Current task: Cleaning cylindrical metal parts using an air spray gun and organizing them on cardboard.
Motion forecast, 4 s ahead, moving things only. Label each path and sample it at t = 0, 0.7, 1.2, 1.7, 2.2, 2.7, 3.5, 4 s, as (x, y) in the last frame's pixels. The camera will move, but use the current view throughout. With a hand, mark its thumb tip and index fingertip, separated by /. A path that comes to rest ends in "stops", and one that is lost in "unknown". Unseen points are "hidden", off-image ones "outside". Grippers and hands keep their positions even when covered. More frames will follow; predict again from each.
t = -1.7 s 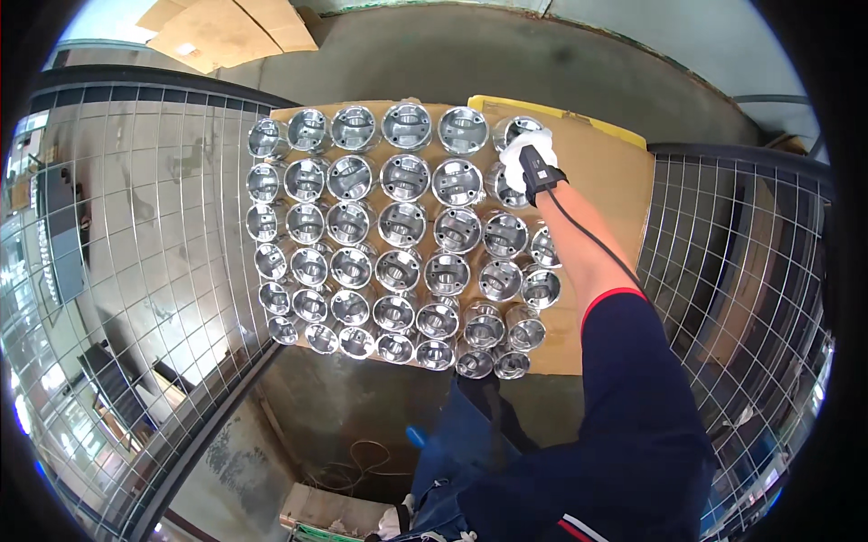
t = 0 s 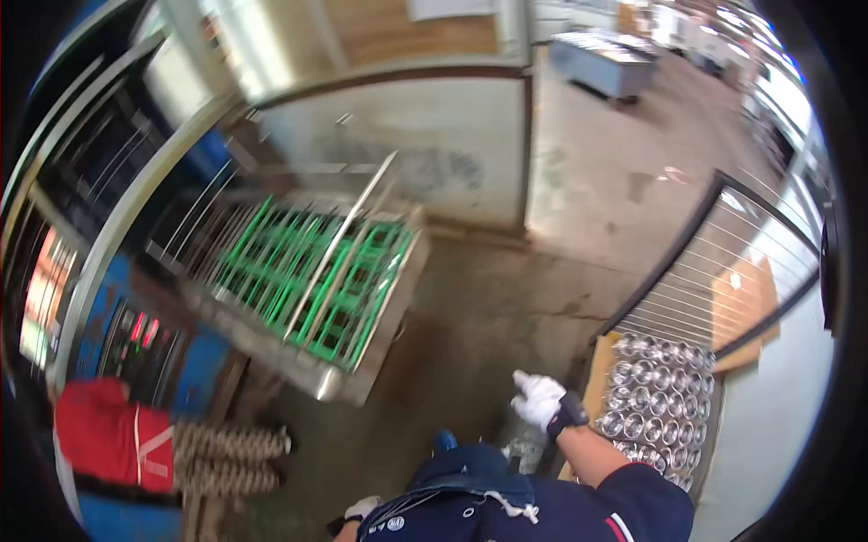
metal wire basket with green grid: (315, 271) (315, 271) (306, 270) (304, 269) (302, 307) (312, 329) (292, 341) (274, 345)
left hand: (383, 503)/(377, 500) (326, 537)/(328, 541) (295, 505)/(300, 511) (277, 474)/(281, 477) (250, 450)/(249, 445) (207, 347)/(218, 338) (192, 377)/(194, 401) (206, 392)/(211, 419)
right hand: (514, 400)/(519, 374) (298, 403)/(308, 355) (277, 310)/(287, 302) (284, 281)/(286, 310) (278, 346)/(279, 369) (299, 391)/(301, 384) (381, 408)/(381, 419) (219, 264)/(243, 216)

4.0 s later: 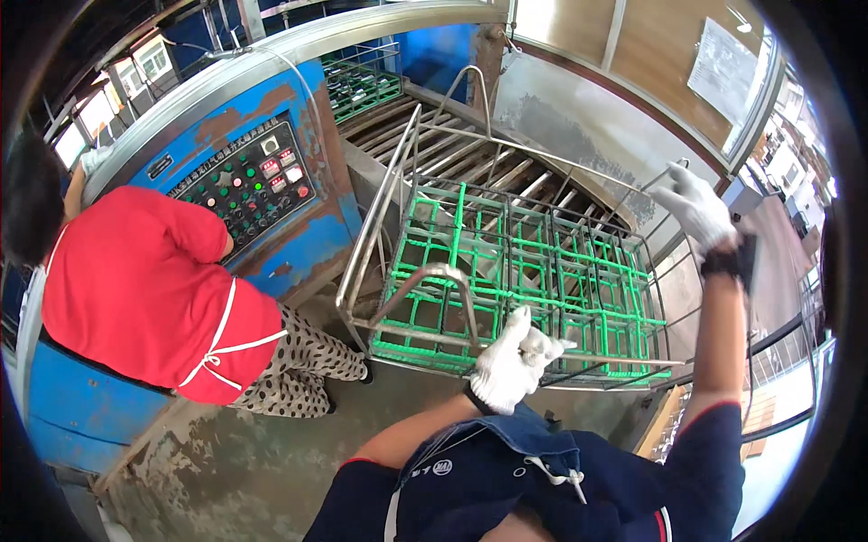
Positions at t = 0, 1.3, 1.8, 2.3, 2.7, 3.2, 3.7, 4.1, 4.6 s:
metal wire basket with green grid: (513, 278) (502, 325) (488, 360) (481, 392) (412, 433) (277, 517) (210, 541) outside outside
left hand: (518, 308)/(520, 348) (436, 422)/(446, 435) (445, 479)/(459, 487) (449, 520)/(466, 520) outside outside outside outside outside
right hand: (658, 198)/(673, 175) (585, 231)/(602, 232) (591, 291)/(594, 279) (569, 320)/(570, 307) (461, 366)/(454, 348) (208, 489)/(210, 468) (134, 515)/(127, 497) (107, 526)/(101, 512) unknown

